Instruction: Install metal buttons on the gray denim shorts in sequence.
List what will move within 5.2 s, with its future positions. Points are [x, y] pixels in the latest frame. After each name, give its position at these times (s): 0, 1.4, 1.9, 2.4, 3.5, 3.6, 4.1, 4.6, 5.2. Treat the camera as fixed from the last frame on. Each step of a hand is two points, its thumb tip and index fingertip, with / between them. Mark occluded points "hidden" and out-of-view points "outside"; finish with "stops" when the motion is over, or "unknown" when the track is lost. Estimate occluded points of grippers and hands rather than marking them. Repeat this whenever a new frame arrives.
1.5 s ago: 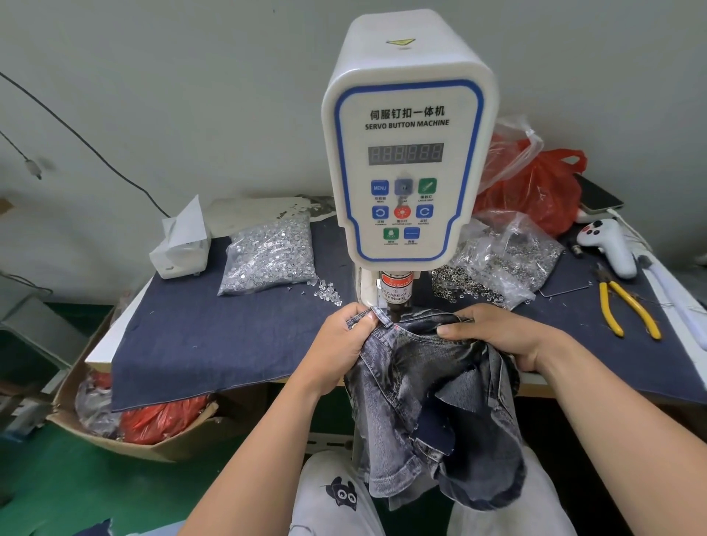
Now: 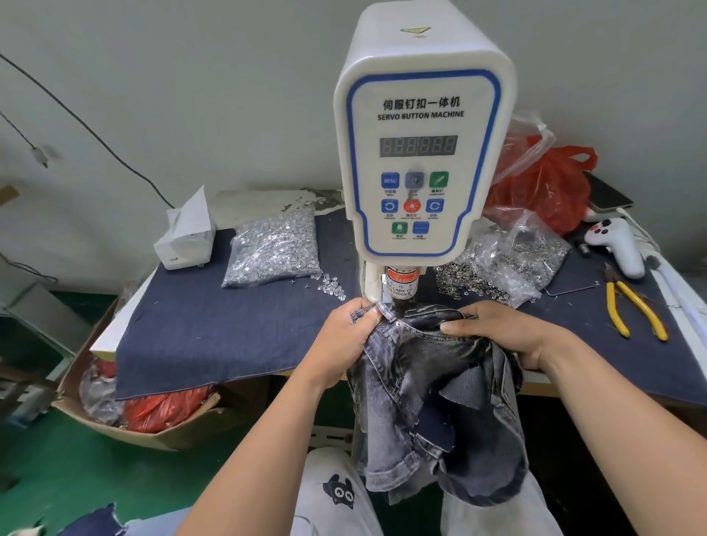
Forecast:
gray denim shorts: [435, 400] [434, 443] [401, 423] [379, 418] [371, 427] [371, 428] [334, 409] stops
left hand: [377, 306]/[385, 317] [409, 385]/[397, 387] [383, 324]/[395, 337] [374, 317]/[382, 340] [379, 316]/[355, 363] [374, 325]/[343, 352] [320, 303]/[320, 303] [341, 292]/[340, 290] [338, 292]/[344, 289]
right hand: [442, 331]/[439, 340] [424, 376]/[409, 372] [427, 315]/[431, 320] [472, 288]/[477, 287] [477, 290]/[467, 291] [463, 296]/[455, 295] [401, 321]/[401, 327] [398, 323]/[399, 326] [402, 318]/[397, 322]

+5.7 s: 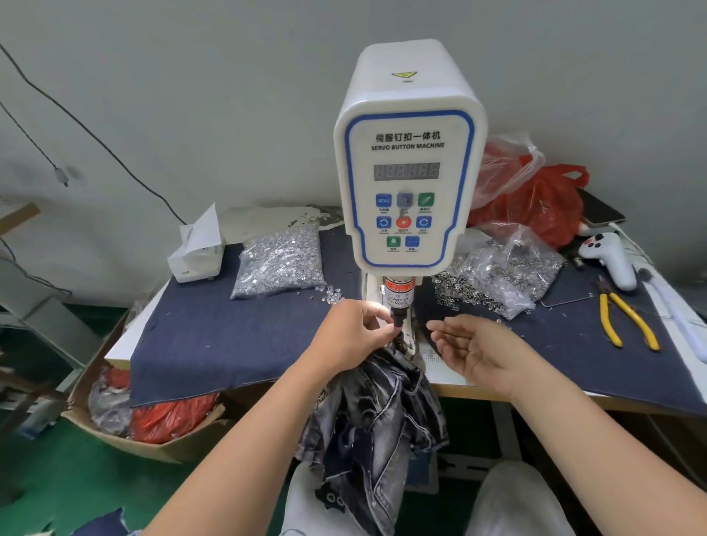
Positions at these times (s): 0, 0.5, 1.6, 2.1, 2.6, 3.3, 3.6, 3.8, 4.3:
gray denim shorts: [373, 431] [362, 434] [390, 449] [415, 443] [403, 414] stops
left hand: [399, 324]/[392, 338] [398, 326]/[397, 333] [390, 307]/[389, 331] [390, 356]/[399, 363] [381, 318]/[386, 338] [378, 319]/[380, 333] [379, 320]/[379, 336] [379, 321]/[379, 336] [378, 323]/[372, 330]
right hand: [442, 323]/[427, 329] [450, 325]/[435, 331] [400, 388]/[395, 374] [420, 375]/[414, 375] [410, 307]/[412, 344] [407, 320]/[409, 340] [410, 321]/[407, 337] [413, 323]/[410, 334] [414, 324]/[421, 329]

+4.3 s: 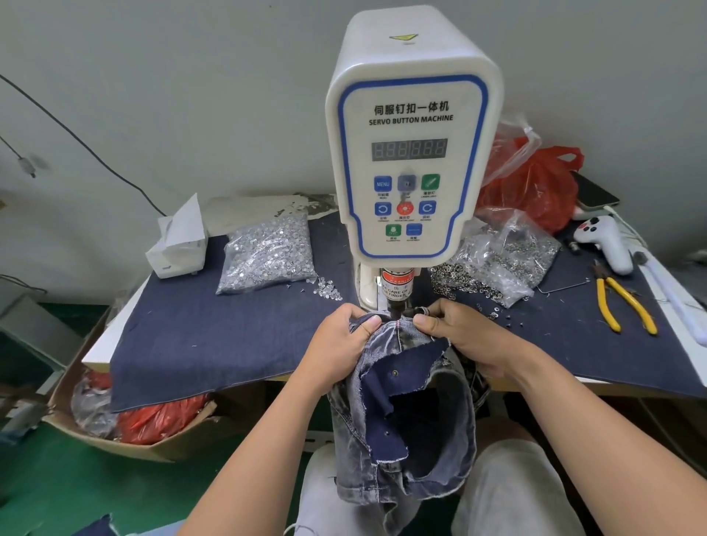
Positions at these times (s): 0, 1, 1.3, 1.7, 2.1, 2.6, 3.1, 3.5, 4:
gray denim shorts: [404, 411] [404, 414] [404, 411] [414, 425] [409, 439] [419, 441] [392, 433] [350, 424] [337, 414]
left hand: [374, 315]/[368, 324] [376, 317]/[370, 325] [379, 314]/[375, 324] [384, 322]/[384, 328] [396, 367]/[393, 377] [367, 340]/[363, 356] [364, 336]/[362, 352] [345, 323]/[350, 349] [340, 321]/[307, 340]
right hand: [411, 316]/[418, 321] [414, 318]/[418, 322] [413, 316]/[420, 324] [419, 337]/[409, 329] [425, 351]/[401, 350] [446, 351]/[423, 346] [473, 296]/[465, 295] [486, 298]/[480, 297] [502, 297]/[487, 295]

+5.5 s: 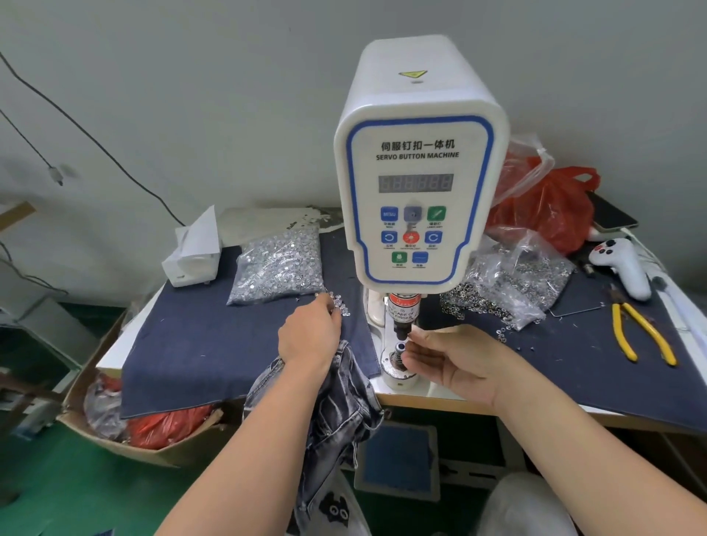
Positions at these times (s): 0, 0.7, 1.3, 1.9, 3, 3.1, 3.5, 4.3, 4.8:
gray denim shorts: [329, 420] [330, 418] [334, 425] [400, 445] [403, 450] [404, 449] [396, 453] [375, 476] [385, 470]
left hand: [332, 304]/[330, 308] [324, 307]/[327, 307] [337, 322]/[345, 324] [390, 344]/[393, 343] [404, 342]/[403, 341] [405, 343]/[403, 339] [367, 346]/[378, 343] [345, 374]/[359, 366] [344, 368]/[349, 347]
right hand: [406, 334]/[405, 344] [403, 338]/[401, 346] [425, 329]/[408, 343] [468, 317]/[453, 337] [464, 320]/[452, 340] [465, 319]/[452, 339] [445, 335]/[448, 358] [441, 383]/[446, 397] [401, 441]/[414, 430]

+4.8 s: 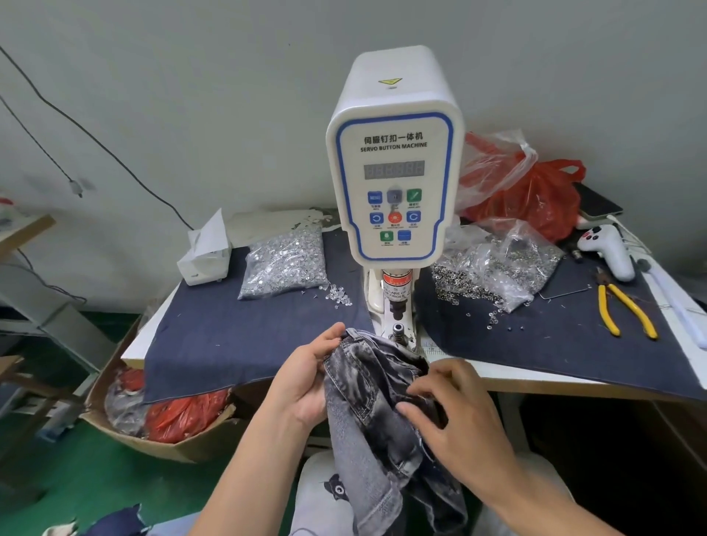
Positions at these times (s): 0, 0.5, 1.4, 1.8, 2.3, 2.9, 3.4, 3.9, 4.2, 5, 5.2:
gray denim shorts: [384, 433] [395, 437] [466, 442] [462, 451] [457, 433] [432, 400] stops
left hand: [346, 346]/[350, 327] [331, 342]/[343, 336] [432, 392]/[426, 375] [421, 410]/[406, 400] [405, 390]/[393, 378] [379, 326]/[384, 339] [375, 327]/[382, 339] [375, 327]/[383, 338] stops
right hand: [398, 406]/[410, 397] [419, 368]/[422, 368] [438, 355]/[442, 363] [443, 389]/[468, 397] [435, 347]/[448, 353] [427, 315]/[438, 326] [428, 317]/[436, 328] stops

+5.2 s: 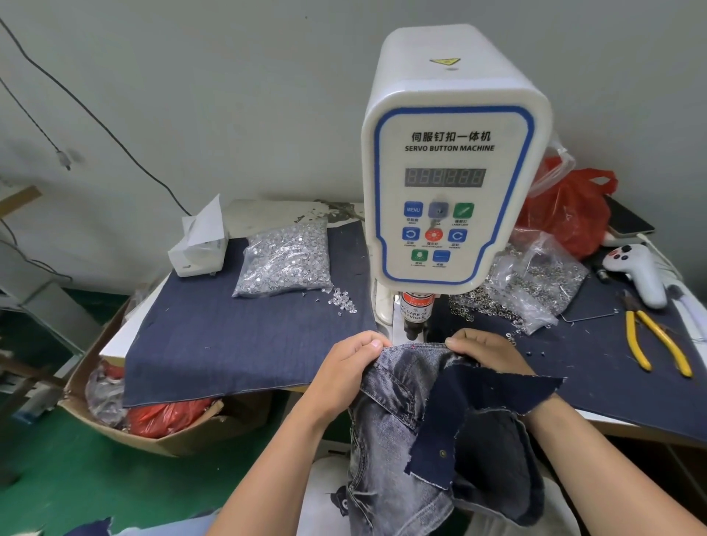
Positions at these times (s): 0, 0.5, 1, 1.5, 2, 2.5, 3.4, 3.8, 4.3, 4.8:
gray denim shorts: [442, 435] [441, 437] [440, 437] [440, 436] [442, 437] [441, 459] [420, 461] [372, 441] [347, 417] [349, 429]
left hand: [377, 343]/[392, 357] [378, 340]/[392, 356] [379, 339]/[393, 356] [379, 339]/[393, 356] [380, 339]/[394, 356] [376, 365]/[387, 385] [385, 359]/[384, 374] [335, 325]/[333, 340] [344, 307]/[338, 307] [344, 308]/[348, 308]
right hand: [443, 341]/[454, 352] [444, 342]/[454, 355] [445, 341]/[451, 354] [443, 341]/[452, 354] [444, 342]/[453, 354] [441, 364]/[442, 373] [495, 317]/[489, 320] [488, 323]/[491, 327] [483, 312]/[499, 335] [416, 329]/[418, 343]

